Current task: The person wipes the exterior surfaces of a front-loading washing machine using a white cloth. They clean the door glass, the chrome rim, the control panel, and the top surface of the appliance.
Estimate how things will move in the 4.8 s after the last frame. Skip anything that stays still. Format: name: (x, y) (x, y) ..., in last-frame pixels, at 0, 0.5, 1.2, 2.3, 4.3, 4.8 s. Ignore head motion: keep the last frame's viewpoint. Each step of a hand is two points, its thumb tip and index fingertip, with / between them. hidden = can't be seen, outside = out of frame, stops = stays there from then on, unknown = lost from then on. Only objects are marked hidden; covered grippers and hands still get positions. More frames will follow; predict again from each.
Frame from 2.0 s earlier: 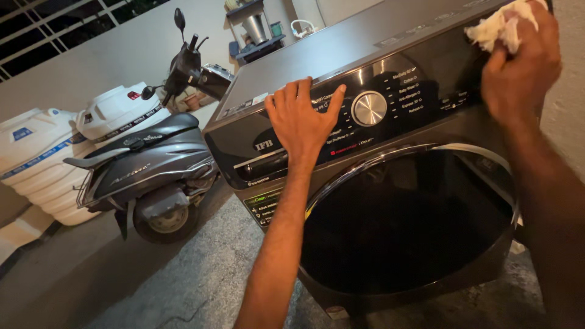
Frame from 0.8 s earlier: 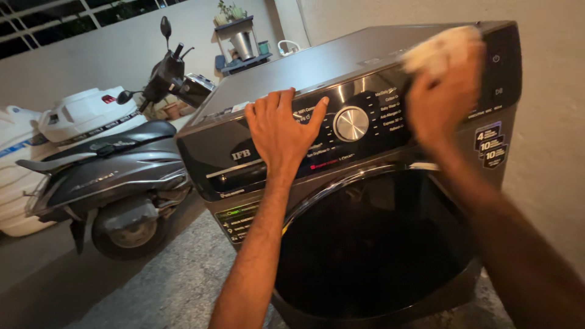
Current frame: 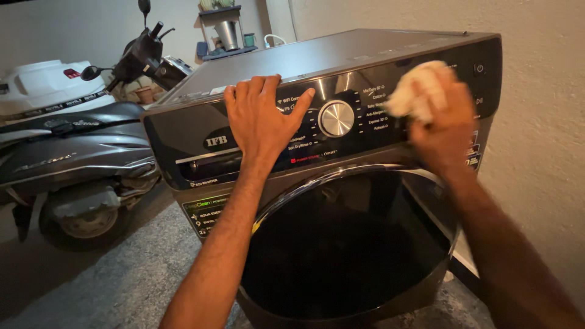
white cloth: (419, 90) (393, 99) (478, 90) (455, 120) (460, 151) (448, 157)
right hand: (421, 113)/(419, 80) (390, 121)/(389, 94) (466, 108)/(486, 78) (443, 133)/(456, 104) (457, 171)/(463, 154) (443, 179)/(454, 164)

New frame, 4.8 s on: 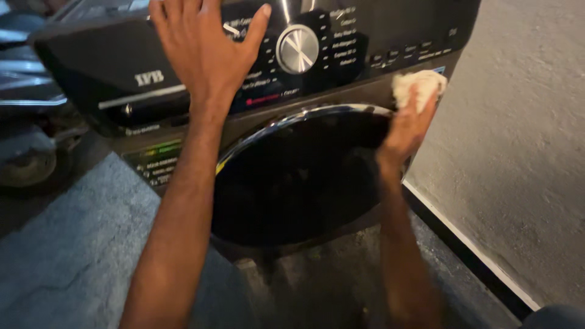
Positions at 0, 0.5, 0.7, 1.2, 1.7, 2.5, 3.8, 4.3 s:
white cloth: (418, 90) (420, 108) (433, 140) (426, 158) (422, 163) (437, 59) (381, 88) (420, 74)
right hand: (410, 115)/(422, 97) (421, 131)/(423, 116) (427, 147)/(424, 144) (432, 162)/(419, 158) (426, 167)/(417, 169) (432, 87)/(434, 74) (381, 118)/(376, 97) (427, 104)/(429, 82)

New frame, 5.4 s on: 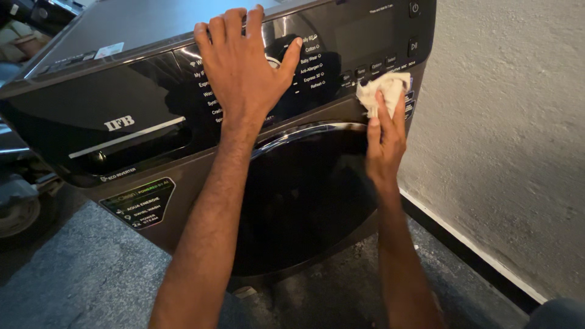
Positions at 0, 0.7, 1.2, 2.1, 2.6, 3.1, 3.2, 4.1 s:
white cloth: (384, 94) (418, 110) (420, 110) (418, 117) (406, 88) (391, 111) (398, 126) (398, 130)
left hand: (297, 39)/(253, 8) (298, 39)/(256, 8) (295, 42)/(257, 7) (297, 38)/(254, 9) (295, 37)/(251, 11) (295, 40)/(251, 12) (295, 41)/(251, 12) (346, 76)/(291, 11)
right hand: (380, 122)/(385, 100) (410, 123)/(415, 108) (412, 121)/(414, 105) (416, 122)/(414, 110) (406, 109)/(406, 93) (399, 127)/(416, 112) (404, 137)/(406, 128) (399, 133)/(406, 134)

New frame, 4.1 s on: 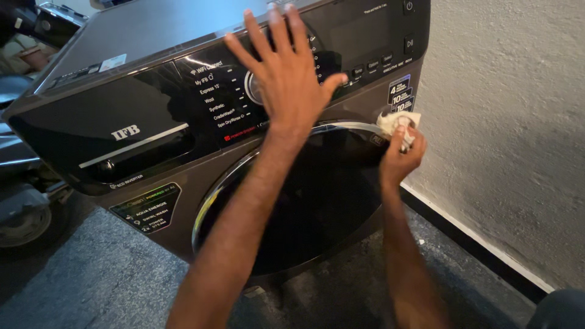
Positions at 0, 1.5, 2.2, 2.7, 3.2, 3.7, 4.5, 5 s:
white cloth: (399, 127) (406, 151) (388, 117) (378, 94) (374, 107) (369, 98) (364, 96) (377, 117)
left hand: (344, 76)/(286, 13) (368, 142)/(352, 107) (371, 145)/(353, 110) (361, 138)/(356, 104) (361, 141)/(354, 103) (357, 137)/(351, 116) (369, 121)/(364, 99) (365, 106)/(368, 92)
right hand: (401, 131)/(407, 131) (404, 158)/(406, 162) (390, 125)/(398, 122) (373, 107)/(382, 95) (375, 120)/(377, 107) (373, 112)/(377, 98) (375, 118)/(364, 106) (393, 124)/(382, 96)

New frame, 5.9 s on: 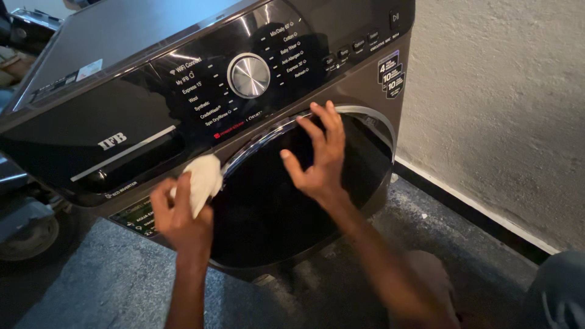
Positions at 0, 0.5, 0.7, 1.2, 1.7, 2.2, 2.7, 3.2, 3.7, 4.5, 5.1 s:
white cloth: (201, 181) (167, 228) (140, 200) (161, 207) (176, 220) (179, 200) (172, 194) (100, 227) (106, 235) (134, 255) (152, 237)
left hand: (199, 195)/(192, 167) (153, 238)/(150, 218) (138, 220)/(124, 202) (153, 218)/(141, 205) (160, 233)/(148, 215) (169, 214)/(158, 195) (197, 224)/(176, 226) (194, 233)/(179, 234) (195, 237)/(178, 241) (198, 265)/(183, 252) (174, 280)/(187, 262)
right hand: (288, 149)/(304, 118) (280, 152)/(299, 123) (280, 153)/(298, 125) (281, 154)/(299, 126) (282, 158)/(299, 129) (225, 202)/(224, 177) (198, 190)/(174, 178) (124, 235)/(100, 221) (135, 239)/(116, 228) (148, 255)/(140, 247) (193, 293)/(189, 284)

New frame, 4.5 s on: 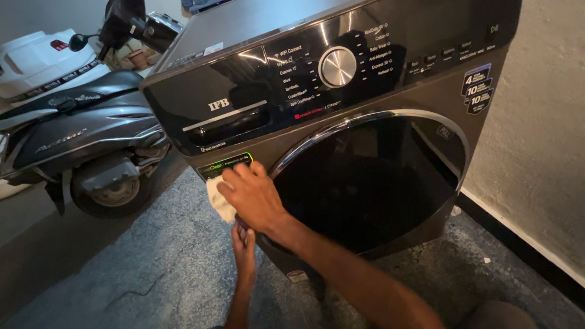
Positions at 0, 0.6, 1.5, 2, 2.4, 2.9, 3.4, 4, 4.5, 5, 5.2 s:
white cloth: (220, 197) (239, 184) (272, 161) (294, 179) (321, 148) (395, 134) (440, 131) (449, 126) (374, 147) (397, 149) (447, 162)
left hand: (253, 233)/(241, 220) (230, 241)/(242, 230) (277, 180)/(266, 172) (270, 183)/(265, 171) (268, 184)/(264, 174) stops
right hand: (230, 200)/(225, 193) (247, 252)/(246, 244) (291, 173)/(271, 152) (292, 193)/(300, 185) (318, 163)/(318, 150) (376, 145)/(398, 133) (412, 136)/(436, 128) (415, 137)/(437, 128) (377, 158)/(381, 152) (388, 155)/(405, 143) (430, 157)/(454, 155)

